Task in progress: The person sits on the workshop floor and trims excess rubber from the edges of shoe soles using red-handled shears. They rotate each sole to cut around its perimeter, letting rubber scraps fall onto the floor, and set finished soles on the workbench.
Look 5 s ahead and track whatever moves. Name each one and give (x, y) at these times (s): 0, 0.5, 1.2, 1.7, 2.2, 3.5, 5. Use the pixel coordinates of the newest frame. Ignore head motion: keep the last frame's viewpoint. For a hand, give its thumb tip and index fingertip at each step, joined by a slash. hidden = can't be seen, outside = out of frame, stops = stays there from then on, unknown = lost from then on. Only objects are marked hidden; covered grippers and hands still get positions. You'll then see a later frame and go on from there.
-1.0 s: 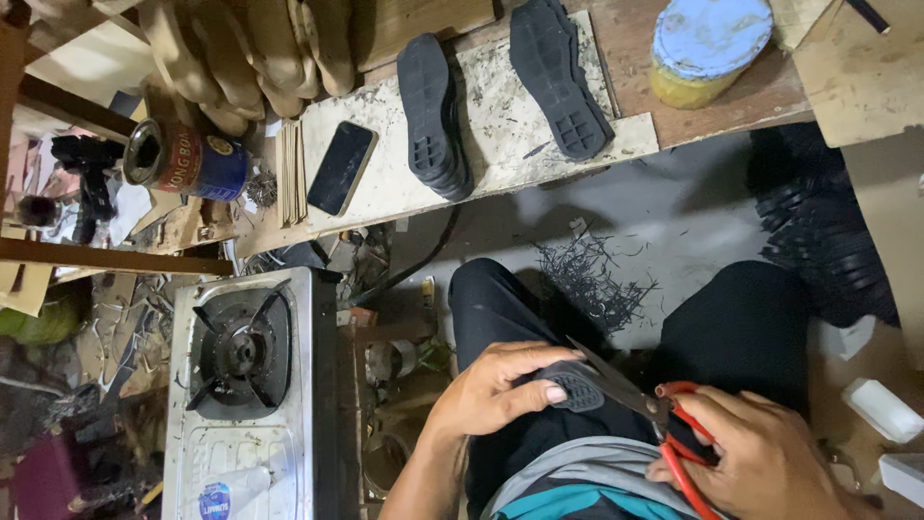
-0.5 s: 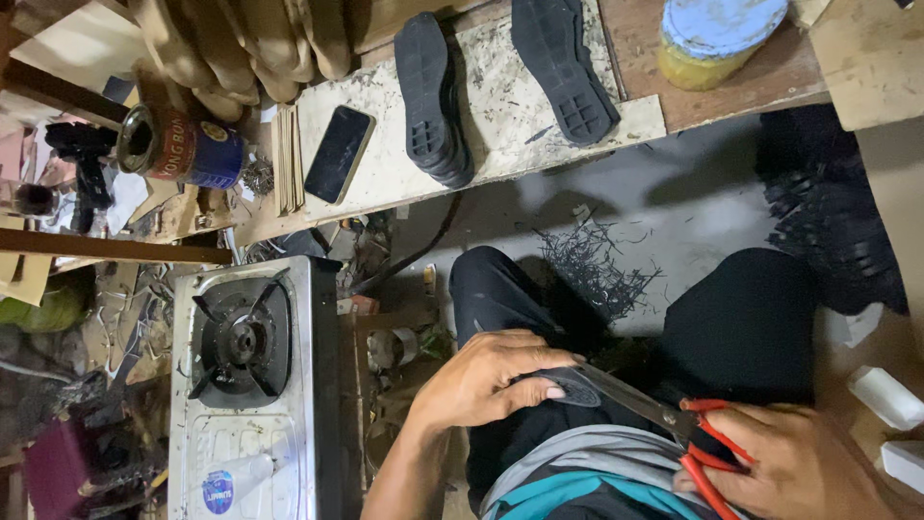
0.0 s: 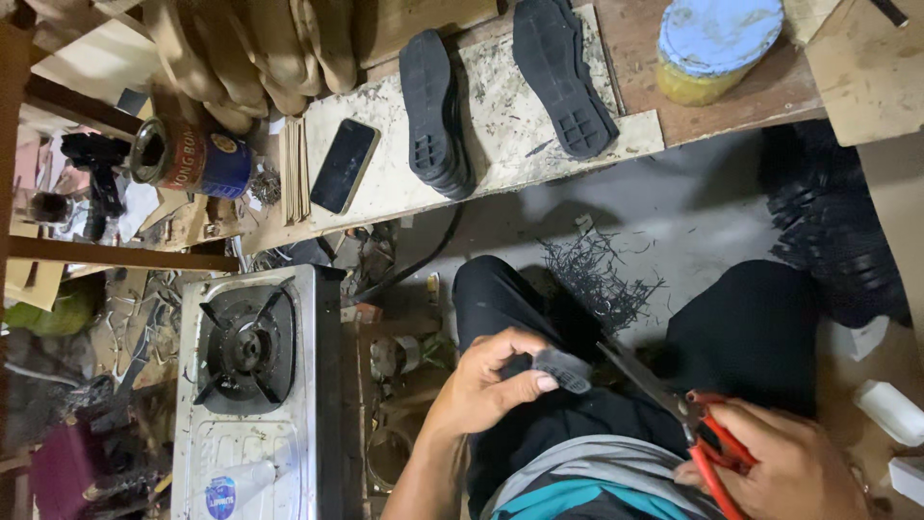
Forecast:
red-handled shears: (686, 413) (697, 407) (696, 412) (686, 396) (692, 394) (657, 398) (657, 393)
black rubber shoe sole: (560, 370) (551, 361) (423, 83) (425, 91) stops
black rubber shoe sole: (559, 75) (559, 75) (559, 75) (549, 46) (572, 45) (564, 321) (587, 369)
left hand: (554, 384)/(550, 358) (541, 366)/(550, 331) (410, 158)/(398, 114) (620, 109)/(571, 73) (549, 121)/(532, 72) (590, 357)/(582, 318) (579, 378)/(585, 340)
right hand: (684, 472)/(701, 402) (709, 458)/(725, 419) (687, 442)/(690, 407) (674, 427)/(691, 390) (672, 439)/(675, 404) (645, 438)/(656, 416) (654, 443)/(669, 385)

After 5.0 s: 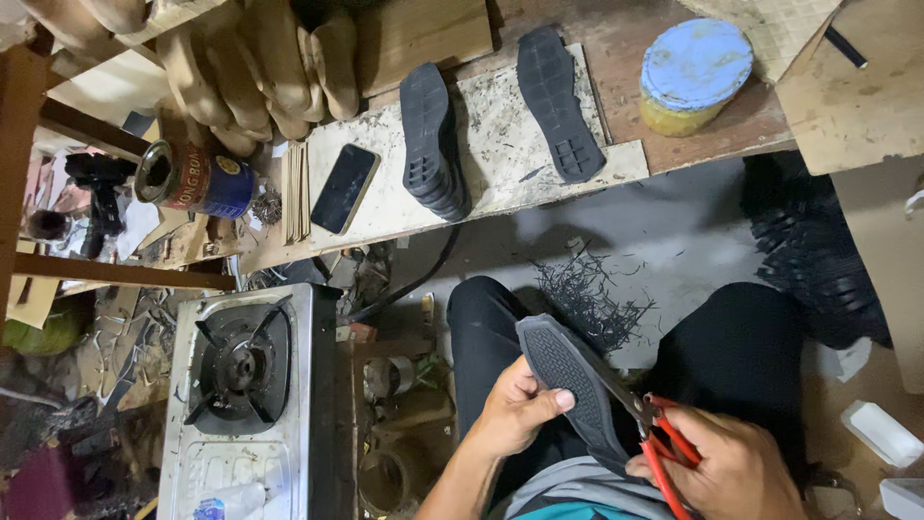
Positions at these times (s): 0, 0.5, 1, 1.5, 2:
red-handled shears: (644, 415) (641, 403) (666, 412) (651, 413) (678, 424)
black rubber shoe sole: (576, 390) (581, 390) (557, 367) (568, 390) (569, 412)
left hand: (569, 399)/(574, 362) (572, 386)/(577, 345) (537, 362)/(545, 346) (553, 382)/(560, 368) (555, 403)/(562, 392)
right hand: (642, 463)/(655, 406) (632, 456)/(651, 409) (658, 453)/(667, 417) (645, 468)/(662, 403) (676, 479)/(693, 450)

